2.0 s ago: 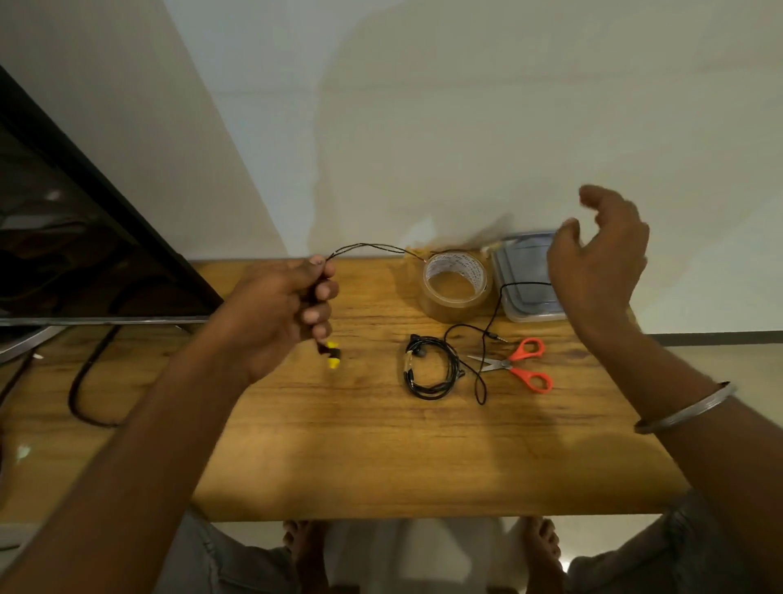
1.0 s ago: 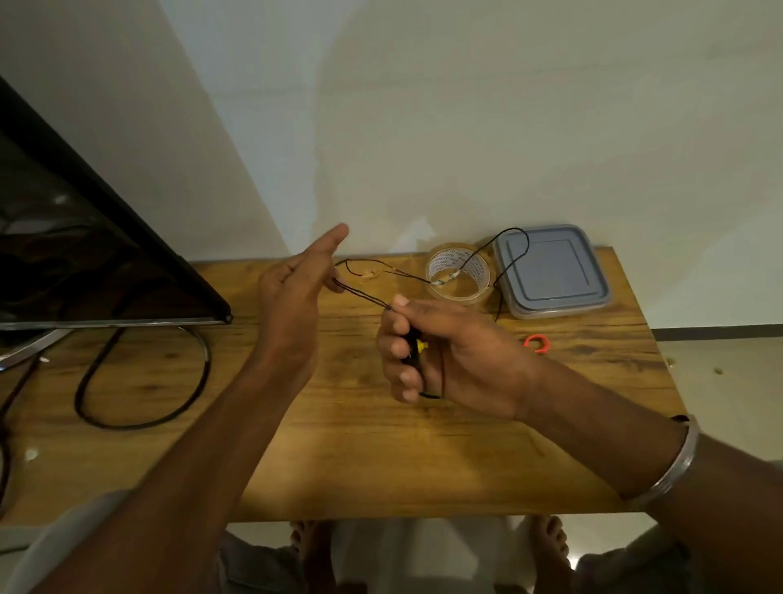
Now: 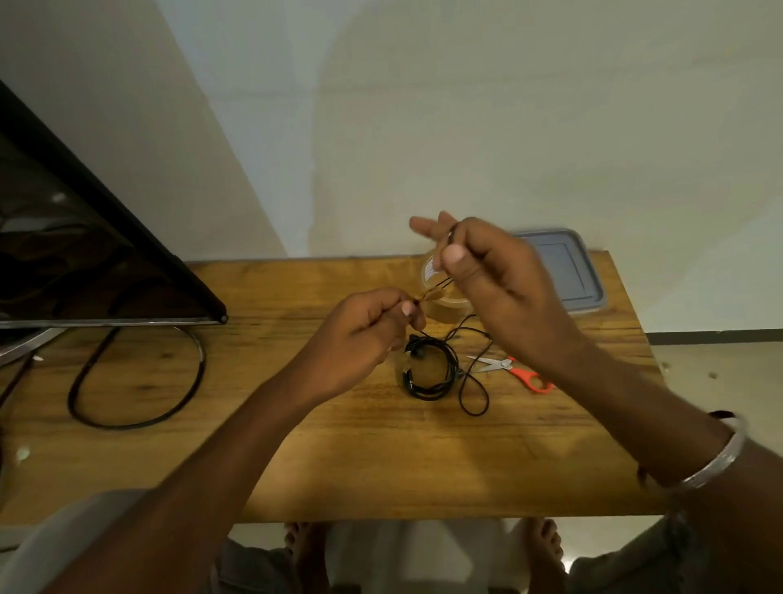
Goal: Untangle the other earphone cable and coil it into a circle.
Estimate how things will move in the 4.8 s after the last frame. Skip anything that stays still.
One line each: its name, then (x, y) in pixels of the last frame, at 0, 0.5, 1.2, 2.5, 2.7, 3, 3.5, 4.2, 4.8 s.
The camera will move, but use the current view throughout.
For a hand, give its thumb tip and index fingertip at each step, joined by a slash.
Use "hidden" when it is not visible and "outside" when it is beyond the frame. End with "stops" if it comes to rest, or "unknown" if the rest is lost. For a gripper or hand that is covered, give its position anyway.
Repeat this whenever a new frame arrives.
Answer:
black earphones with yellow tips: (440, 282) (416, 286) (451, 252) (460, 253) (482, 244) (432, 270) (434, 272) (431, 275) (409, 321)
left hand: (409, 302)/(420, 328) (394, 289)/(400, 318) (389, 286)/(408, 316) (395, 295)/(409, 319) (413, 316)/(420, 343) (386, 272)/(397, 299) (378, 278)/(388, 303) (393, 287)/(396, 316) (400, 283)/(414, 293)
right hand: (448, 245)/(442, 272) (424, 307)/(417, 310) (490, 208)/(510, 206) (493, 217)/(514, 216) (521, 204)/(522, 207) (422, 284)/(416, 303) (471, 242)/(484, 239) (427, 285)/(421, 306) (431, 301)/(454, 313)

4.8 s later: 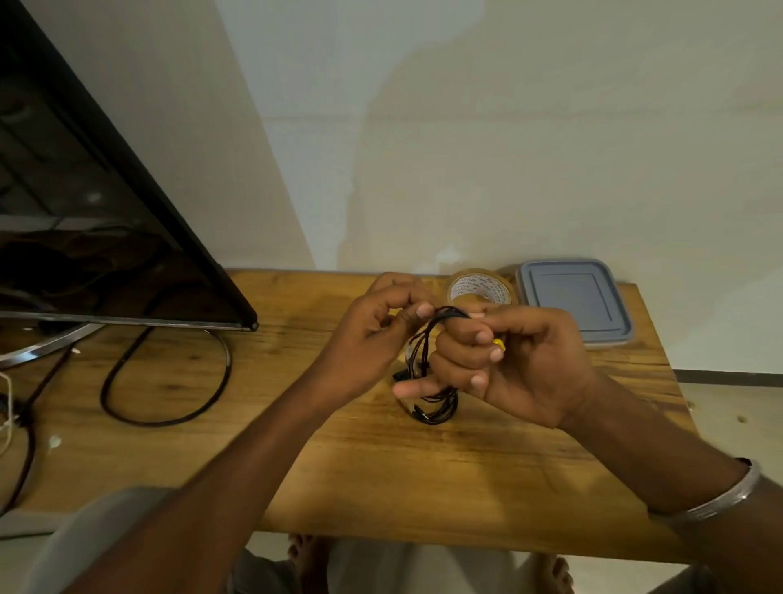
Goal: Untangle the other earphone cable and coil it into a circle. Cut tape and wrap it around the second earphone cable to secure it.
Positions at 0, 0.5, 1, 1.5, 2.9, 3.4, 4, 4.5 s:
black earphones with yellow tips: (438, 343) (455, 328) (455, 321) (449, 318) (453, 320) (448, 331) (397, 388) (404, 401)
left hand: (431, 304)/(443, 315) (425, 320)/(448, 338) (430, 321)/(443, 286) (452, 339)/(431, 292) (416, 302)/(420, 293) (420, 321)/(425, 320) (373, 383)/(382, 372) (390, 404)/(390, 397)
right hand: (462, 324)/(486, 339) (484, 299)/(502, 316) (486, 296)/(500, 311) (486, 296)/(498, 313) (482, 294)/(487, 317) (466, 301)/(470, 324) (421, 373)/(420, 379) (429, 372)/(428, 395)

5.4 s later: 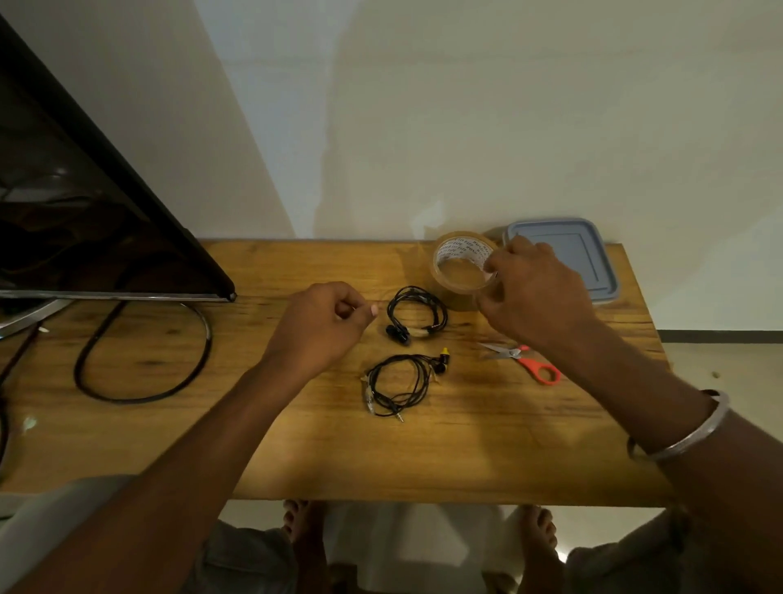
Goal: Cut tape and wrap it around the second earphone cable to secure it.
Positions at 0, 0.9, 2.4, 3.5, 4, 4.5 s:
brown tape roll: (464, 268) (415, 246) (427, 266) (424, 268) (433, 270) (444, 279)
orange-handled scissors: (522, 355) hidden (520, 354) (443, 332) (406, 310) (406, 298)
left hand: (376, 302)/(370, 309) (358, 234)/(370, 267) (376, 260)/(365, 261) (379, 251)/(374, 253) (398, 256)/(389, 259) (396, 259)/(384, 268)
right hand: (480, 283)/(491, 267) (452, 295)/(433, 279) (531, 346)/(522, 321) (456, 358)/(436, 354) (415, 321)/(391, 333) (418, 306)/(389, 318)

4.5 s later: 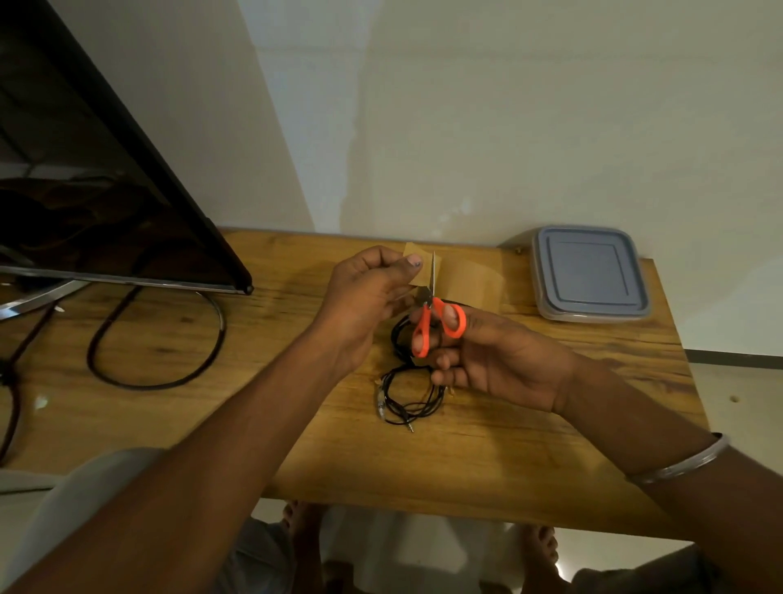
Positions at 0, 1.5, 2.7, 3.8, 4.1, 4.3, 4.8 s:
black earphones with yellow tips: (411, 394) (411, 394) (411, 394) (402, 416) (405, 423) (405, 420) (398, 416)
brown tape roll: (470, 288) (508, 285) stops
orange-handled scissors: (434, 309) (511, 358) (535, 370) stops
piece of brown tape: (420, 263) (415, 252) (472, 313) (476, 324) (438, 358) (428, 354) (424, 361)
left hand: (420, 263)/(408, 272) (420, 256)/(425, 261) (471, 319)/(460, 307) (390, 396)/(388, 395) (396, 416)/(390, 400) (402, 406)/(400, 400) (399, 390)/(398, 392)
right hand: (444, 317)/(410, 324) (519, 372)/(505, 359) (473, 306)/(462, 316) (486, 301)/(489, 309) (446, 334)/(449, 339) (432, 337)/(433, 337) (408, 384)/(407, 374)

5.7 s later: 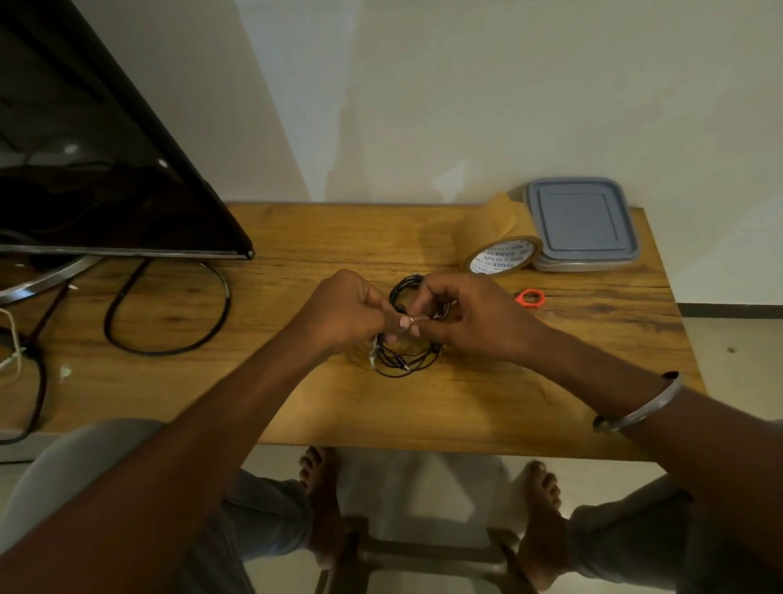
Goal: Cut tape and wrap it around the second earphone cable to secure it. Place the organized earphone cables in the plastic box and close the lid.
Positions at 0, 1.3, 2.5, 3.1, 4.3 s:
black earphones with yellow tips: (405, 350) (424, 356) (415, 366) stops
brown tape roll: (498, 239) (498, 239) (498, 239) (498, 239) (465, 248)
piece of brown tape: (412, 322) hidden (423, 334) stops
left hand: (408, 320)/(400, 332) (421, 327)/(417, 336) (415, 338)/(417, 330) (401, 296)/(399, 304) (457, 264)/(435, 252)
right hand: (412, 329)/(413, 319) (427, 321)/(419, 319) (430, 333)/(422, 329) (451, 291)/(446, 288) (618, 233)/(623, 245)

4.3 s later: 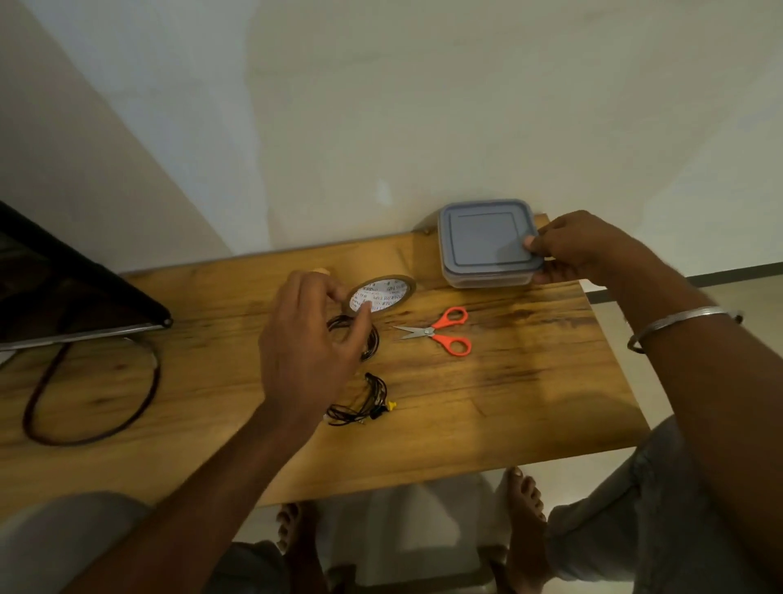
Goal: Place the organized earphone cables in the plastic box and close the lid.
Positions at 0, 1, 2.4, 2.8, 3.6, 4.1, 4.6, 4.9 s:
all-black coiled earphones: (354, 337) (354, 337) (354, 337) (354, 337) (354, 337) (356, 341) (331, 349) (322, 345)
brown tape roll: (371, 284) (471, 267) (456, 268) stops
clear plastic box: (489, 251) (462, 212) (345, 277) stops
gray-blue box lid: (489, 238) (465, 194) (342, 264) (340, 262) (443, 302) (460, 351) (451, 355) (451, 355)
left hand: (364, 302)/(341, 294) (443, 261)/(423, 269) (318, 321)/(312, 295) (308, 308)/(303, 293) (278, 297)/(291, 285) (313, 360)/(343, 343) (289, 375)/(315, 361) (284, 371)/(305, 359)
right hand: (520, 243)/(530, 252) (508, 203)/(508, 209) (330, 326)/(357, 277) (303, 306)/(333, 282) (454, 229)/(450, 230) (455, 287)/(444, 283) (358, 428)/(348, 390) (357, 421)/(356, 413)

